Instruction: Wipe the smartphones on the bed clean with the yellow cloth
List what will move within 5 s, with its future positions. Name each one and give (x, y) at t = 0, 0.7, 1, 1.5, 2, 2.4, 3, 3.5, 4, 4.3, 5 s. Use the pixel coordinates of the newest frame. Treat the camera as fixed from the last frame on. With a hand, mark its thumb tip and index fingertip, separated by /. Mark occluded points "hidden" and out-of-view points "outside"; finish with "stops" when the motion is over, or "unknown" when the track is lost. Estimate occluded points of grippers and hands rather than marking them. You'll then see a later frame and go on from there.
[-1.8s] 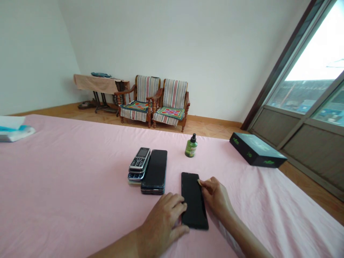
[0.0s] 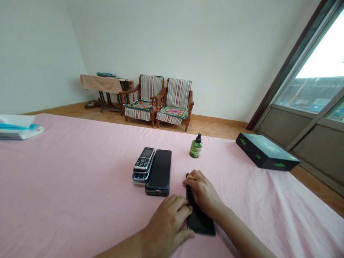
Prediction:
black smartphone with blue back: (198, 209) (199, 203) (198, 196) (190, 187) (191, 184) (193, 189) (192, 190) (200, 185) (193, 190) (195, 188) (189, 194)
small yellow cloth: (191, 177) (205, 187) (213, 197) (202, 185) (218, 164) (220, 172) (209, 175) (191, 192) (210, 181) (225, 173) (200, 188)
left hand: (195, 241)/(196, 215) (194, 237)/(198, 215) (195, 235)/(199, 206) (181, 209)/(190, 202) (178, 201)/(186, 192) (180, 199)/(187, 190) (176, 194)/(184, 193) (178, 198)/(185, 196) (176, 198)/(184, 199) (176, 198)/(183, 201) (180, 200)/(186, 202)
right hand: (193, 185)/(182, 187) (205, 187)/(201, 188) (206, 183)/(202, 182) (202, 183)/(197, 182) (210, 168)/(205, 163) (213, 179)/(206, 173) (203, 183)/(195, 175) (187, 201)/(177, 188) (206, 188)/(197, 179) (218, 178)/(213, 172) (198, 196)/(188, 186)

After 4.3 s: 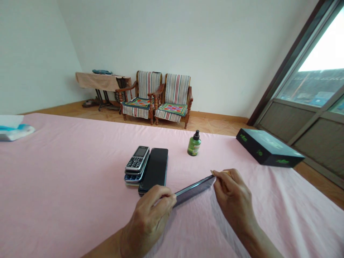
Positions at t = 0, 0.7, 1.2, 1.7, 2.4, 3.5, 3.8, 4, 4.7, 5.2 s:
black smartphone with blue back: (191, 191) (185, 197) (194, 195) stops
small yellow cloth: (224, 173) (197, 191) (218, 174) (193, 192) (219, 189) (216, 179) (216, 181) (213, 185) stops
left hand: (170, 202)/(178, 206) (174, 205)/(181, 206) (174, 202)/(180, 207) (175, 203)/(182, 207) (174, 198)/(178, 205) (172, 196)/(176, 201) (172, 196)/(176, 201) (172, 197)/(176, 203) (171, 195)/(174, 200) (171, 195)/(174, 198)
right hand: (217, 178)/(211, 172) (195, 200)/(184, 189) (221, 175)/(215, 172) (190, 202)/(177, 195) (214, 171)/(209, 171) (215, 179)/(209, 180) (213, 174)/(207, 176) (213, 185)/(209, 192) stops

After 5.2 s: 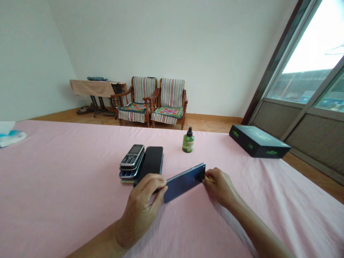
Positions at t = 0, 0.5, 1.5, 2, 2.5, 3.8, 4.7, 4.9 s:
black smartphone with blue back: (184, 183) (183, 182) (189, 187) (188, 184) (186, 184) (188, 182) (192, 178) (186, 181)
small yellow cloth: (205, 179) (213, 177) (217, 179) (215, 165) (203, 169) (200, 168) (185, 189) (195, 189)
left hand: (165, 186)/(168, 189) (159, 180)/(161, 179) (173, 197)/(180, 194) (173, 197)/(181, 192) (176, 197)/(182, 193) (170, 198)/(179, 197) (171, 194)/(172, 192) (172, 194)/(175, 189)
right hand: (207, 180)/(205, 183) (204, 179)/(209, 185) (208, 166)/(215, 181) (209, 162)/(208, 162) (197, 175)/(190, 176) (201, 170)/(196, 168) (177, 195)/(168, 192) (188, 184)/(180, 180)

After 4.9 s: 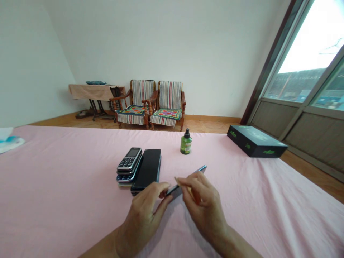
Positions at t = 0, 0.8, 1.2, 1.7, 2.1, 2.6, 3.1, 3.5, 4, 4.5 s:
small yellow cloth: (192, 191) (197, 174) (193, 186) (191, 195) (195, 197) (202, 208) (196, 201) (202, 187) (180, 190) (186, 182)
left hand: (169, 197)/(172, 191) (171, 198)/(176, 194) (176, 203)/(181, 202) (177, 206)/(185, 205) (179, 215)/(191, 202) (181, 215)/(193, 208) (185, 217)/(192, 208) (177, 205)/(188, 201) (175, 191)/(182, 186) (173, 191)/(178, 188)
right hand: (185, 186)/(177, 182) (193, 175)/(186, 169) (188, 184)/(182, 180) (186, 193)/(178, 192) (193, 191)/(185, 188) (195, 205)/(188, 206) (193, 189)/(190, 188) (195, 175)/(194, 176) (190, 201)/(178, 197) (193, 192)/(184, 185)

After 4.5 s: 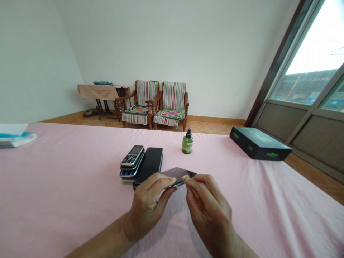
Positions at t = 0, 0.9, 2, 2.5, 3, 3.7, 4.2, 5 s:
black smartphone with blue back: (178, 176) (178, 176) (182, 195) stops
small yellow cloth: (186, 178) (208, 183) (201, 177) (186, 206) (187, 176) (186, 173) (186, 212) (179, 169)
left hand: (173, 187)/(178, 184) (169, 184)/(174, 181) (166, 215)/(177, 214) (172, 227)/(169, 230) (174, 228)/(166, 230) (171, 223)/(164, 226) (171, 221)/(164, 227) (171, 224)/(164, 227)
right hand: (193, 188)/(184, 181) (205, 177)/(200, 176) (197, 174)/(194, 178) (185, 208)/(183, 211) (186, 174)/(185, 179) (187, 173)/(184, 179) (189, 216)/(184, 226) (180, 170)/(176, 169)

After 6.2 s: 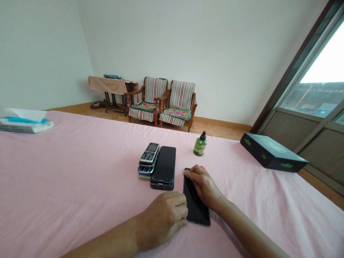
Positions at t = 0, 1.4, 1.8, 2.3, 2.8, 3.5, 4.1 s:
black smartphone with blue back: (196, 197) (195, 188) (194, 194) (196, 195) (196, 197) stops
small yellow cloth: (187, 173) (188, 214) (208, 223) (211, 207) (194, 186) (197, 171) (194, 174)
left hand: (188, 222)/(182, 226) (188, 235)/(191, 204) (190, 229)/(190, 209) (190, 225)/(188, 223) (191, 224)/(186, 226) (190, 223)/(188, 226) (191, 224)/(189, 227)
right hand: (192, 176)/(180, 177) (194, 218)/(182, 222) (222, 230)/(208, 235) (212, 213)/(204, 211) (200, 187)/(191, 189) (201, 174)/(193, 173) (198, 176)/(191, 174)

